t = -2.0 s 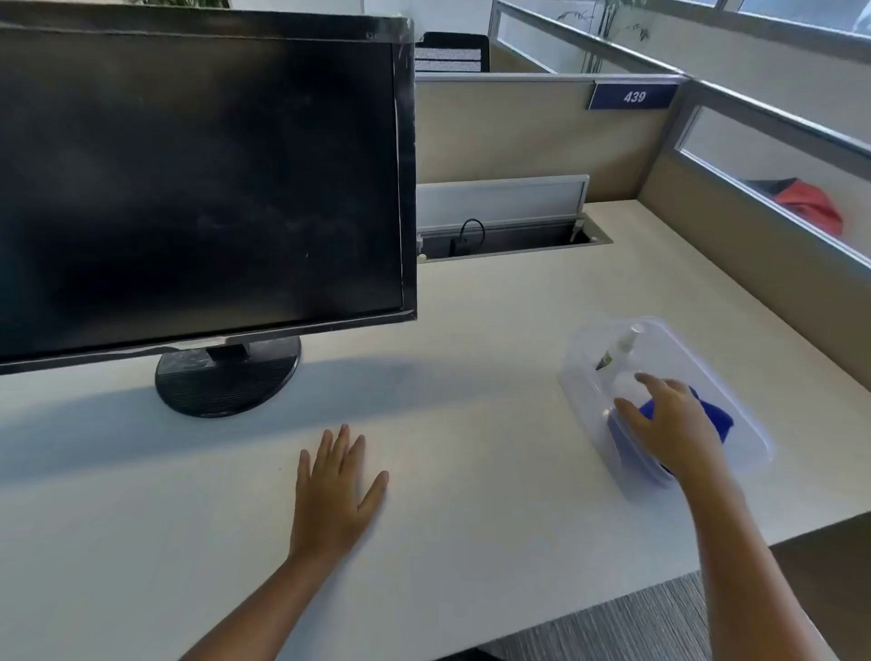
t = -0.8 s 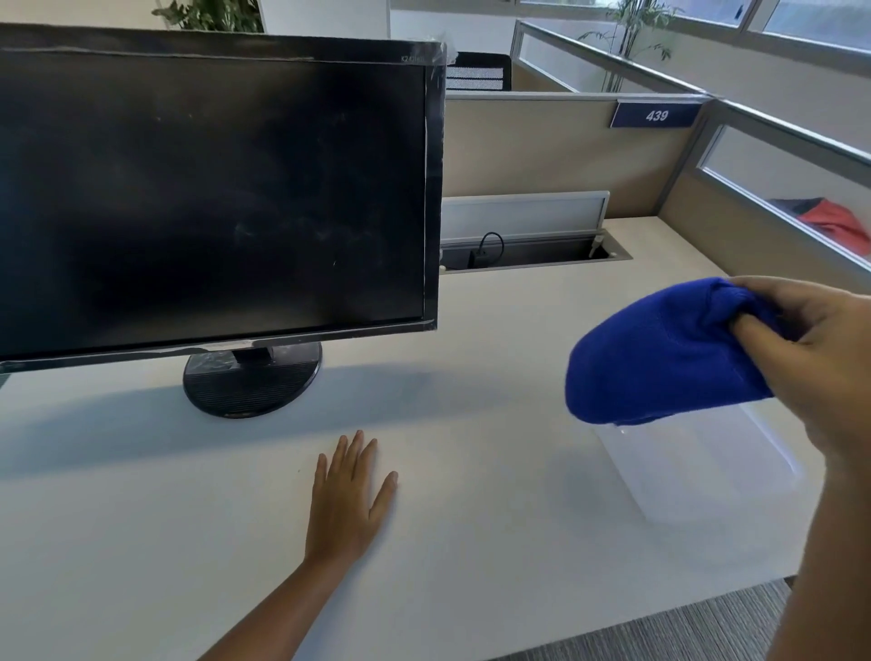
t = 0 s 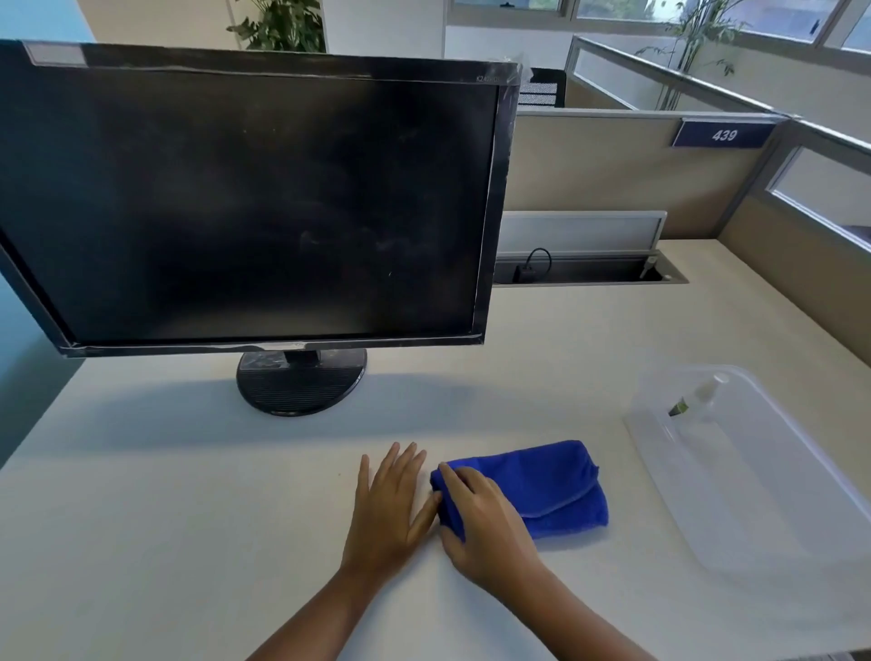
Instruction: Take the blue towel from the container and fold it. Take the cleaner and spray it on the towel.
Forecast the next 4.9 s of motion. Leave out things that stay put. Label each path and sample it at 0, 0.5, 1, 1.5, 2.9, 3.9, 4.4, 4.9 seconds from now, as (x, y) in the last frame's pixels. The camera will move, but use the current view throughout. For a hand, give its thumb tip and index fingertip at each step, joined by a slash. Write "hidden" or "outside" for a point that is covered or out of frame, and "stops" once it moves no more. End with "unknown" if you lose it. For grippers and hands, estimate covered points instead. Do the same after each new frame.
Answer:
blue towel: (525, 491) (519, 492) (502, 467) (503, 498) (508, 518) (468, 508) stops
small white spray bottle: (694, 399) (694, 399) (694, 399) (694, 399) (694, 399) (694, 399) (739, 360) (476, 441)
small clear bottle cap: (719, 380) (719, 380) (719, 380) (719, 380) (719, 380) (755, 358) (778, 344) (497, 403)
left hand: (436, 492)/(424, 454) (449, 506)/(426, 449) (446, 503)/(421, 441) (426, 484)/(410, 437) (457, 447)/(441, 405) (433, 480)/(420, 433) (431, 480)/(419, 436) (443, 494)/(423, 437)
right hand: (438, 520)/(441, 460) (505, 503)/(485, 483) (480, 417)/(472, 390) (469, 494)/(480, 450) (555, 434)/(552, 412) (692, 386)/(709, 354) (748, 345)/(757, 312) (479, 426)/(481, 392)

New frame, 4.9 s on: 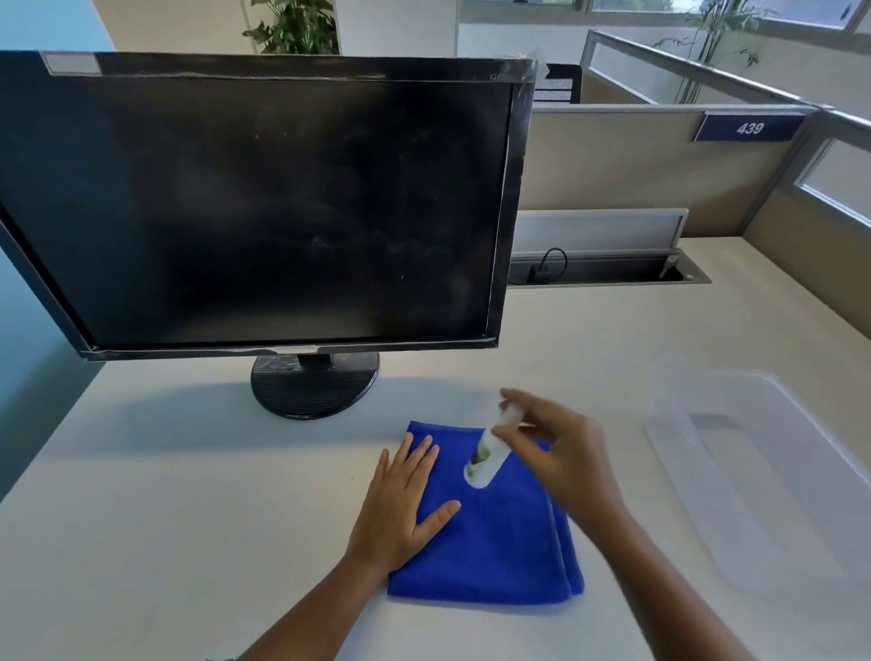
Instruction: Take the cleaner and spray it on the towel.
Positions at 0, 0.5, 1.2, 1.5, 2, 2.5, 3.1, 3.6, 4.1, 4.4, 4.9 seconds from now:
small white spray bottle: (491, 450) (449, 478) (442, 481) (439, 483) (445, 475) (443, 475) (444, 479) (443, 473) stops
small clear bottle cap: (513, 412) (455, 449) (438, 450) (432, 457) (450, 445) (447, 444) (450, 455) (468, 320) (587, 406) (606, 427) hidden
left hand: (456, 502)/(437, 442) (457, 498)/(452, 452) (458, 498)/(451, 462) (456, 497)/(452, 458) (457, 494)/(452, 462) (458, 493)/(450, 453) stops
right hand: (494, 434)/(496, 399) (454, 460)/(444, 440) (433, 463)/(440, 446) (428, 466)/(436, 453) (446, 452)/(443, 441) (445, 455)/(441, 437) (447, 463)/(439, 445) (469, 334)/(457, 310) (571, 407)/(580, 405) (590, 425)/(600, 420) (565, 423)/(598, 397)

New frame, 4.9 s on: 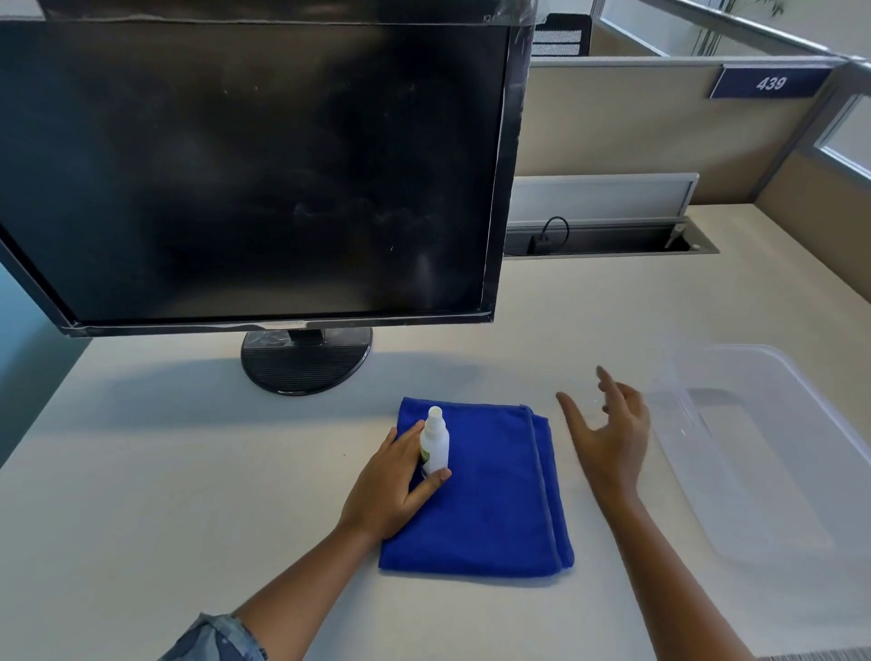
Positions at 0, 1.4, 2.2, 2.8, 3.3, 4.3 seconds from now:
small white spray bottle: (434, 443) (421, 441) (488, 489) (492, 489) (500, 518) (547, 469)
left hand: (450, 467)/(442, 429) (446, 470)/(446, 443) (401, 442)/(412, 425) (401, 443)/(412, 426) (401, 445)/(411, 427) (419, 453)/(415, 423)
right hand: (560, 400)/(595, 373) (402, 439)/(408, 414) (453, 423)/(461, 472) (457, 429)/(462, 470) (452, 450)/(469, 500) (492, 413)/(516, 452)

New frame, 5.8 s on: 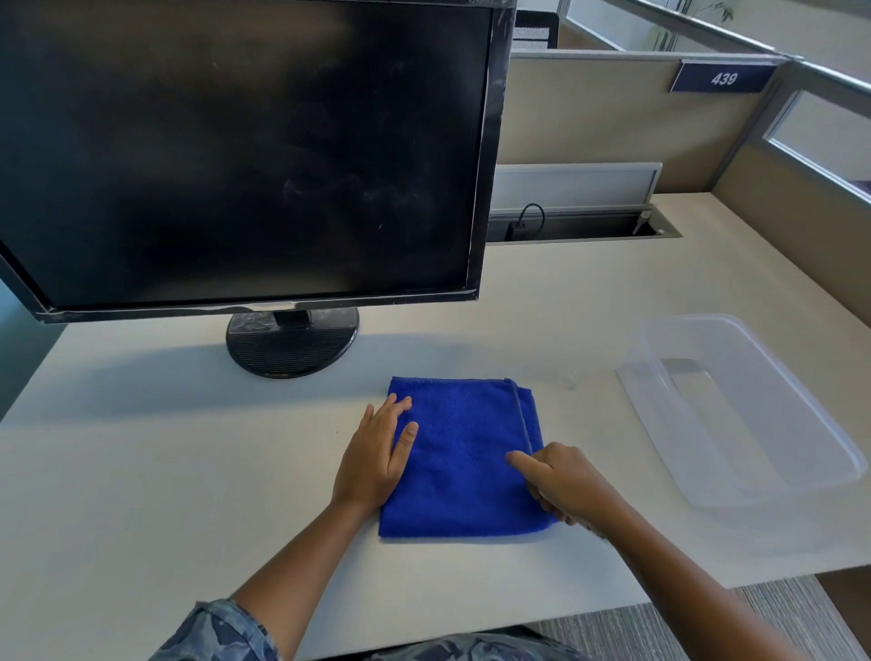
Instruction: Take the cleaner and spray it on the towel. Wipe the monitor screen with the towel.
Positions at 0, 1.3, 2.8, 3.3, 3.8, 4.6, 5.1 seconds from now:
blue towel: (463, 458) (463, 458) (227, 404) (309, 280) (397, 147) (319, 116) (66, 110)
small white spray bottle: (578, 519) (614, 391) hidden hidden hidden hidden hidden
left hand: (412, 426)/(408, 400) (411, 427)/(407, 399) (243, 367)/(275, 289) (165, 270)/(191, 210) outside outside outside
right hand: (510, 457)/(537, 498) (585, 398)/(611, 369) (237, 438)/(251, 391) unknown

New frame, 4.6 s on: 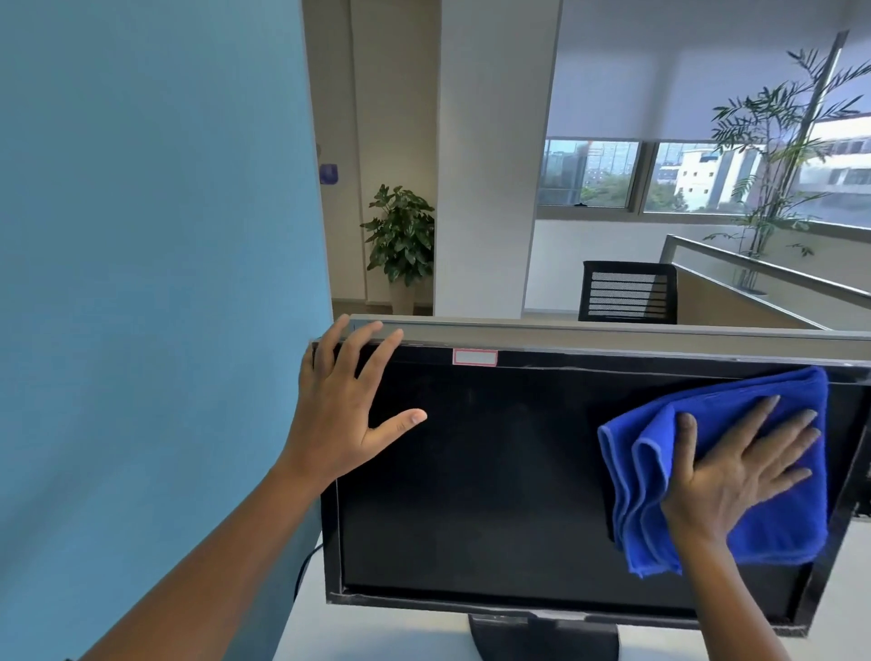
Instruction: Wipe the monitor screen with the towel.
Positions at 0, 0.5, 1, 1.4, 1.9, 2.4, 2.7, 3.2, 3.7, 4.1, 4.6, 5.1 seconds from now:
blue towel: (719, 472) (498, 455) (425, 519) (433, 454) (565, 458) (746, 466) (786, 472) (736, 580) (583, 544) (493, 570) (500, 509) (481, 508)
left hand: (423, 398)/(393, 336) (416, 382)/(396, 338) (406, 365)/(395, 340) (403, 361)/(394, 338) (408, 358)/(394, 338) (423, 365)/(396, 339) (421, 372)/(397, 337) (417, 371)/(399, 338) (418, 372)/(396, 338) (421, 374)/(397, 336) (435, 385)/(403, 330) (442, 390)/(407, 330)
right hand: (690, 410)/(778, 398) (413, 438)/(456, 381) (353, 515)/(354, 460) (351, 428)/(368, 372) (493, 426)/(524, 374) (693, 414)/(750, 376) (755, 420)/(822, 395) (652, 542)/(734, 506) (493, 526)/(531, 474) (429, 577)/(419, 515) (424, 508)/(422, 451) (406, 507)/(398, 447)

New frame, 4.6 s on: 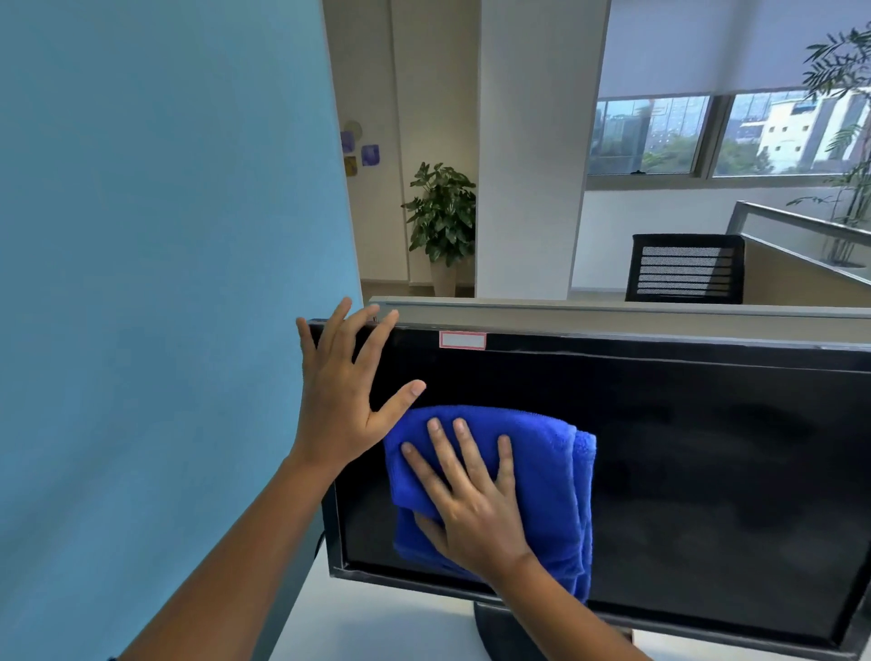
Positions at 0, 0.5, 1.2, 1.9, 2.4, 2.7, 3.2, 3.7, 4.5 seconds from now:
blue towel: (493, 502) (472, 499) (464, 521) (765, 534) (755, 582) (820, 484) (748, 572) (678, 494) (432, 543)
left hand: (420, 371)/(391, 314) (424, 378)/(393, 314) (409, 352)/(393, 323) (418, 355)/(393, 322) (434, 368)/(394, 324) (435, 367)/(393, 325) (430, 365)/(392, 325) stops
right hand: (418, 495)/(415, 438) (400, 492)/(389, 433) (398, 538)/(395, 474) (667, 494)/(717, 455) (669, 536)/(712, 500) (740, 424)/(820, 385) (682, 515)/(744, 483) (612, 436)/(685, 405) (374, 536)/(367, 489)

